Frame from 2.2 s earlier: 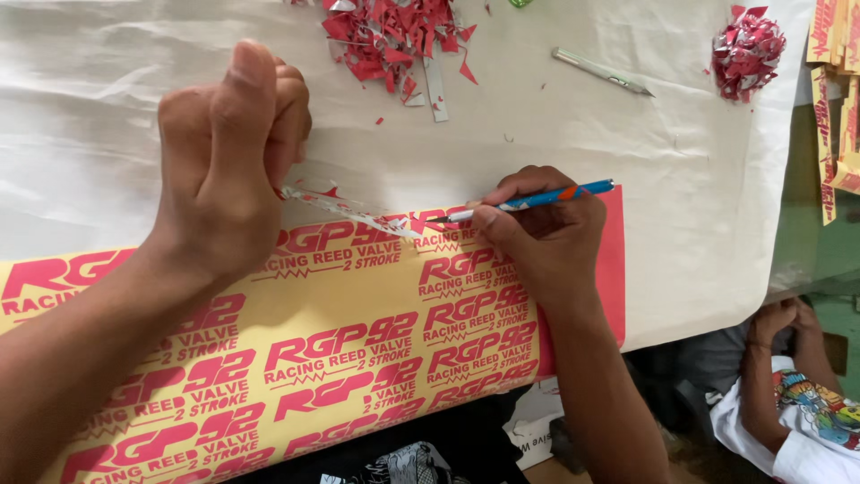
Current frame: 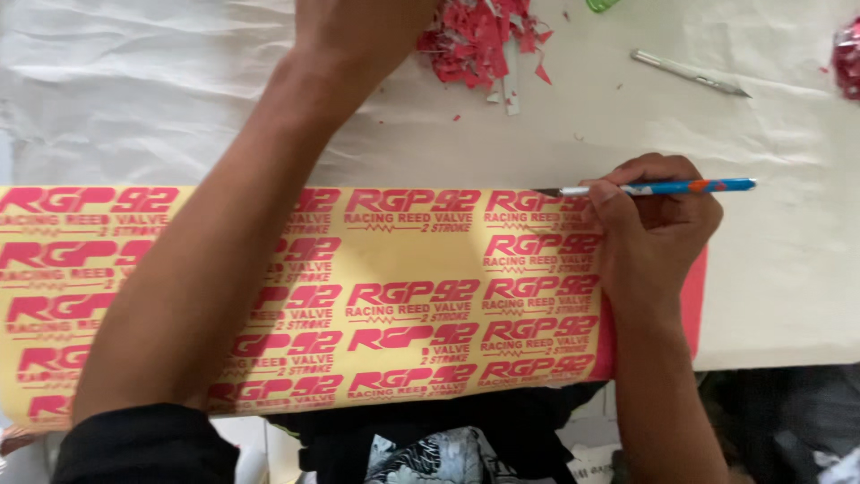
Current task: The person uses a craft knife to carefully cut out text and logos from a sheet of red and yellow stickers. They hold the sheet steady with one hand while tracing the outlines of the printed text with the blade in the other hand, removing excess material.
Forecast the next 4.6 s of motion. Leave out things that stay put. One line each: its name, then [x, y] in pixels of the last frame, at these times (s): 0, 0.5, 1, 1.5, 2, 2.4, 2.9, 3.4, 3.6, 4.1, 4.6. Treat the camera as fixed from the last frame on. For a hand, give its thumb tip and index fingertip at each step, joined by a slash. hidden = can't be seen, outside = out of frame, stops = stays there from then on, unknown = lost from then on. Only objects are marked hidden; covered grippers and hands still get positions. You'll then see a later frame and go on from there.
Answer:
blue craft knife: [648, 188] [810, 213] [724, 256] [741, 254] [767, 266] [766, 261] [785, 270] [773, 263] [767, 261] [798, 303] [572, 342]
right hand: [598, 184]/[617, 186] [762, 190]/[781, 195] [680, 248]/[694, 247] [703, 250]/[718, 251] [726, 258]/[737, 261] [721, 249]/[731, 255] [754, 253]/[754, 260] [765, 241]/[743, 255] [757, 238]/[739, 250] [828, 303]/[764, 283] [561, 337]/[575, 336]

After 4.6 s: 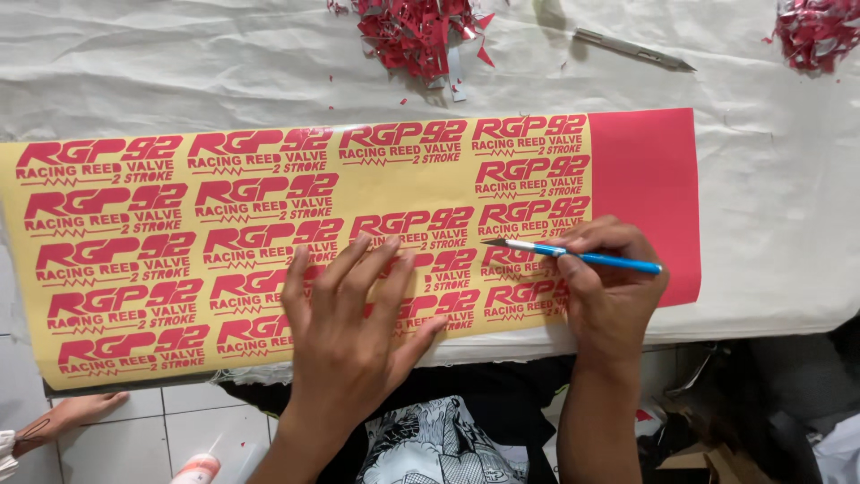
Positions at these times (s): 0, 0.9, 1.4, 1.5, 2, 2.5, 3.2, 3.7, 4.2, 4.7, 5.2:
red and yellow sticker sheet: [357, 235] [364, 239] [361, 235] [375, 229] [386, 227] stops
blue craft knife: [574, 254] [737, 238] [781, 255] [853, 224] outside outside outside [694, 272] [698, 266] [720, 261] [725, 262]
left hand: [450, 317]/[409, 257] [394, 301]/[365, 251] [615, 281]/[624, 194] [630, 268]/[633, 190] outside outside [810, 82]/outside [658, 204]/[655, 112] [632, 192]/[645, 136] [625, 234]/[662, 160] [654, 219]/[700, 185]
right hand: [563, 251]/[575, 248] [740, 227]/[735, 231] [815, 252]/[790, 251] outside outside outside outside [677, 274]/[675, 278] [654, 278]/[682, 276] [650, 286]/[696, 256] [647, 284]/[712, 253]

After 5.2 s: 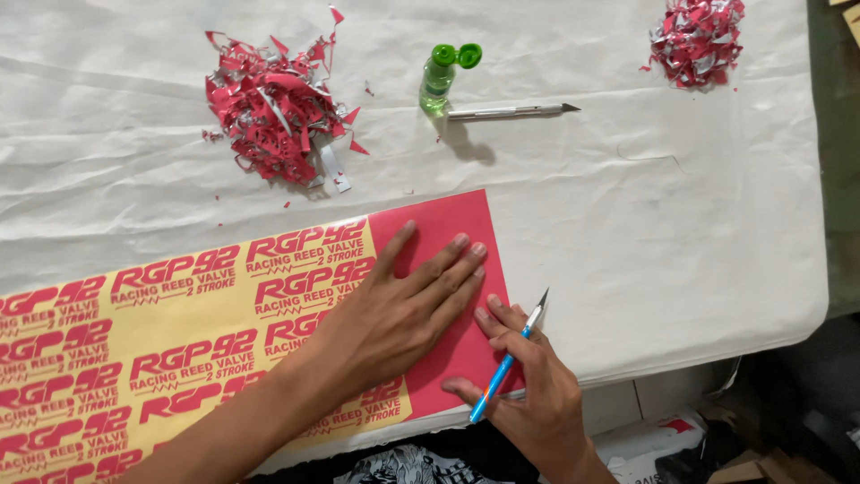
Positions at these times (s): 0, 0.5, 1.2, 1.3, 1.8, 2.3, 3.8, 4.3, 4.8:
blue craft knife: [511, 356] [508, 353] [507, 351] [506, 351] [507, 349] [506, 346] [623, 87] [562, 117] [544, 120]
left hand: [441, 313]/[481, 273] [448, 323]/[463, 239] [457, 316]/[472, 226] [460, 304]/[491, 228] [482, 326]/[495, 227] [463, 348]/[434, 229] [507, 440]/[522, 317] [495, 374]/[507, 295] [482, 341]/[473, 226]
right hand: [436, 388]/[489, 349] [441, 382]/[485, 337] [443, 381]/[485, 339] [444, 380]/[484, 339] [440, 384]/[482, 345] [442, 381]/[477, 341] [622, 81]/[615, 86] [537, 136]/[545, 121] [515, 132]/[533, 125]

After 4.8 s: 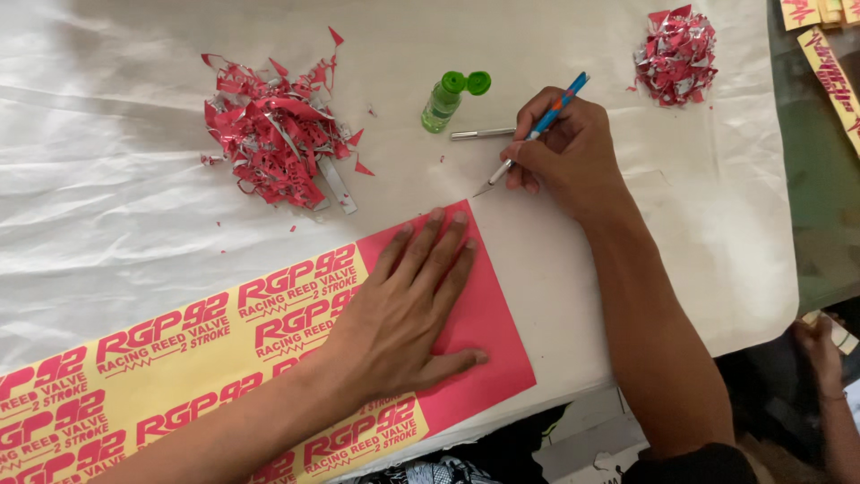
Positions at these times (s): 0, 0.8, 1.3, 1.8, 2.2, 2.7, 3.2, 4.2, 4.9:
blue craft knife: [533, 133] [524, 145] [523, 144] [518, 147] [513, 152] [512, 149] [532, 138] stops
left hand: [491, 360]/[471, 246] [484, 327]/[471, 258] [481, 331]/[471, 259] [484, 331]/[473, 258] [483, 330]/[474, 258] [477, 330]/[478, 247] [463, 293]/[475, 234] [477, 303]/[486, 245] [480, 305]/[475, 246]
right hand: [504, 146]/[523, 139] [498, 162]/[517, 153] [498, 161]/[511, 152] [493, 164]/[509, 154] [488, 170]/[505, 160] [486, 169]/[504, 158] [513, 152]/[521, 140] stops

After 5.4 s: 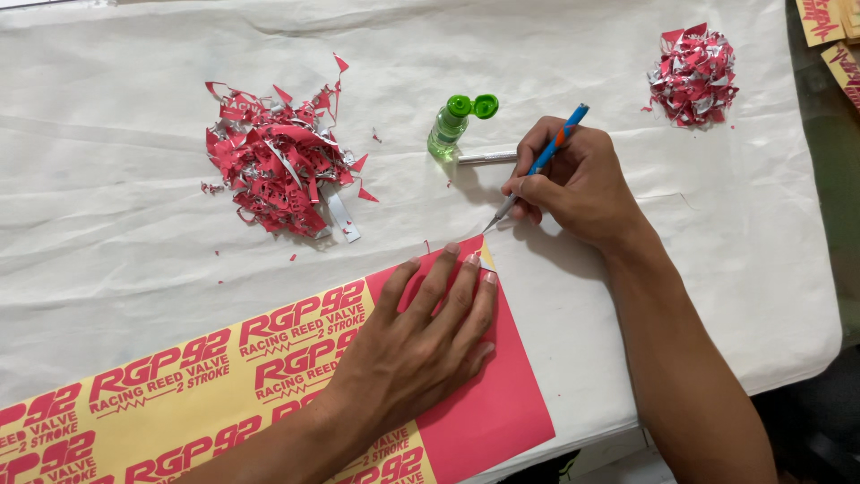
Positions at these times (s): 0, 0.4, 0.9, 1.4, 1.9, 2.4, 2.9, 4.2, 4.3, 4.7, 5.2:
blue craft knife: [537, 167] [534, 170] [527, 177] [527, 179] [535, 167] [537, 166] [541, 163] [531, 171] [530, 170] [525, 175] [520, 186]
left hand: [489, 334]/[485, 278] [487, 332]/[483, 279] [493, 343]/[484, 284] [488, 355]/[482, 289] [488, 361]/[480, 289] [489, 358]/[486, 282] [493, 353]/[482, 283] [490, 331]/[480, 283] stops
right hand: [506, 183]/[525, 175] [502, 185]/[522, 177] [492, 200]/[509, 188] [499, 200]/[511, 188] [504, 185]/[521, 176] [509, 182]/[523, 173] [517, 177]/[529, 169] [500, 189]/[516, 180] [499, 190]/[515, 181] [500, 193]/[513, 182] [493, 203]/[507, 193]

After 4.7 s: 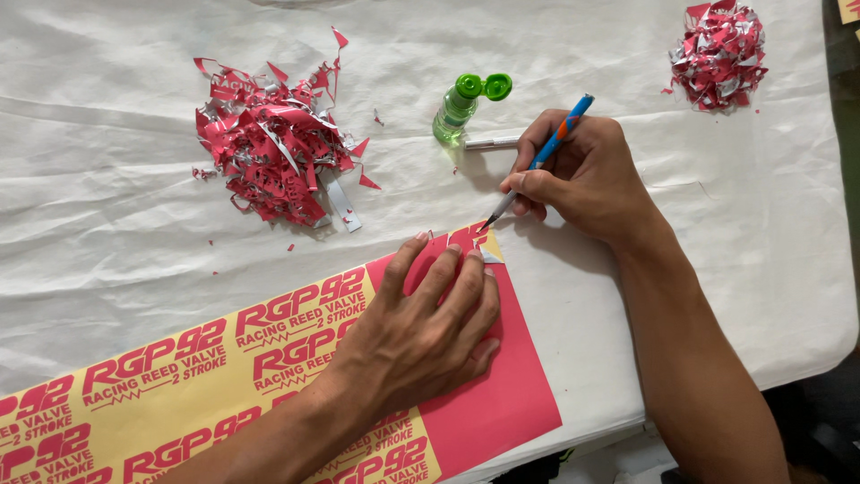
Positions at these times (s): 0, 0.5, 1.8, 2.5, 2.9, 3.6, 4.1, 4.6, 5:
blue craft knife: [536, 161] [532, 173] [556, 160] [553, 168] [544, 176] [541, 177] [543, 172] [553, 158] [585, 124]
right hand: [509, 180]/[524, 169] [502, 191]/[517, 181] [525, 177]/[540, 164] [520, 190]/[533, 175] [505, 203]/[524, 186] [502, 203]/[522, 187] [504, 198]/[524, 186] [520, 176]/[535, 166] [563, 115]/[558, 135]

